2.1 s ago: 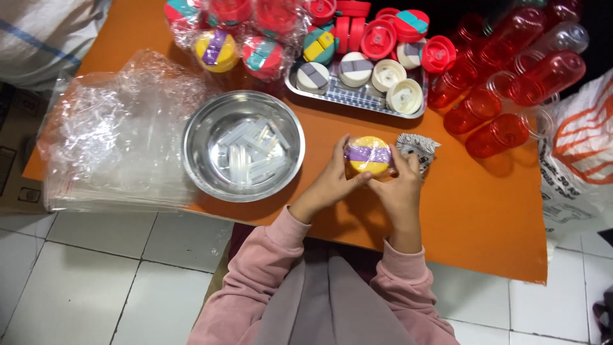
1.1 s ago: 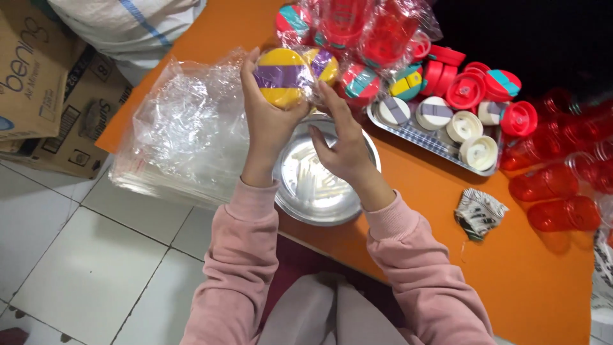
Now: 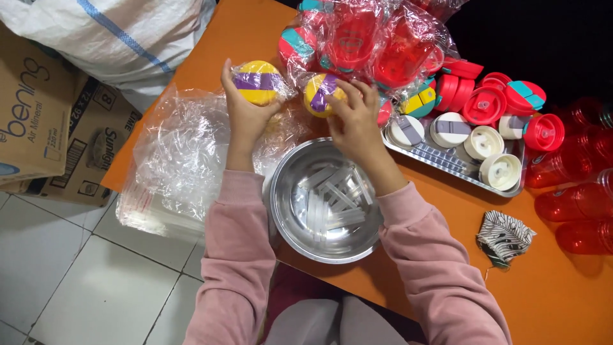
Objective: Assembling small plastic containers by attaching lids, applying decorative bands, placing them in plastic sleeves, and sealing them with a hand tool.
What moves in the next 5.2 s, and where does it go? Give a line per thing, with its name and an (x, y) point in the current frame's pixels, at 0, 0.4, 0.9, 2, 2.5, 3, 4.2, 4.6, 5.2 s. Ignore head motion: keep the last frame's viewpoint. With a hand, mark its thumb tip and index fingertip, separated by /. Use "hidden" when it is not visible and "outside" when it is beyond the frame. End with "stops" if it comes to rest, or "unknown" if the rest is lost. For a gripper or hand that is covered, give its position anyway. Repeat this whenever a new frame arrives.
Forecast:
plastic-wrapped tumbler with yellow and purple lid: (257, 84) (255, 84) (256, 78) (281, 90) (280, 86) (283, 87) (281, 86) (290, 92) (290, 92)
left hand: (282, 102)/(229, 61) (279, 102)/(225, 60) (281, 97)/(226, 53) (302, 114)/(265, 73) (300, 118)/(262, 83) (301, 117)/(263, 72) (295, 122)/(253, 68) (308, 131)/(268, 82) (451, 244)/(453, 198)
right hand: (330, 116)/(327, 99) (276, 143)/(274, 127) (270, 160)/(267, 151) (327, 113)/(336, 90) (324, 125)/(330, 101) (325, 128)/(330, 99) (326, 130)/(332, 97) (344, 153)/(355, 120) (440, 231)/(447, 209)

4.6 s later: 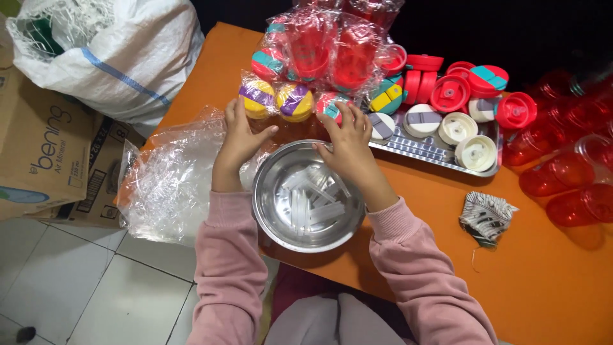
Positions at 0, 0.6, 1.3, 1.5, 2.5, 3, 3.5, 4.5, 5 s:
translucent red cup: (556, 174) (556, 174) (556, 174) (556, 174) (542, 194) (472, 176) (454, 182) (441, 181) (448, 186)
black and white striped cloth: (488, 218) (488, 218) (488, 218) (488, 218) (488, 218) (487, 209) (460, 210) (480, 188) (470, 187)
left hand: (281, 133)/(244, 96) (424, 222)/(420, 178) (510, 198)/(515, 179) (530, 195)/(545, 168) (553, 224)/(577, 171) (511, 194)/(469, 149) (478, 181)/(464, 165) (449, 175)/(448, 161) (463, 180)/(462, 167)
right hand: (315, 148)/(320, 118) (416, 213)/(422, 191) (526, 200)/(530, 193) (544, 202)/(563, 186) (544, 210)/(555, 211) (493, 208)/(518, 194) (468, 220)/(472, 202) (483, 197)/(481, 184) (476, 206)/(471, 188)

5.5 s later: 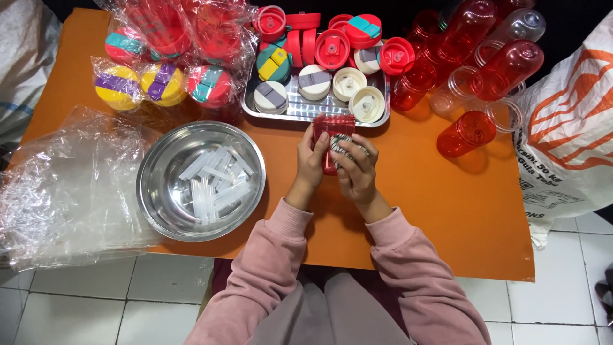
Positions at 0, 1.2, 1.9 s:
translucent red cup: (332, 143) (325, 139) (318, 142)
left hand: (330, 132)/(333, 119) (315, 134)/(312, 113) (294, 134)/(316, 118)

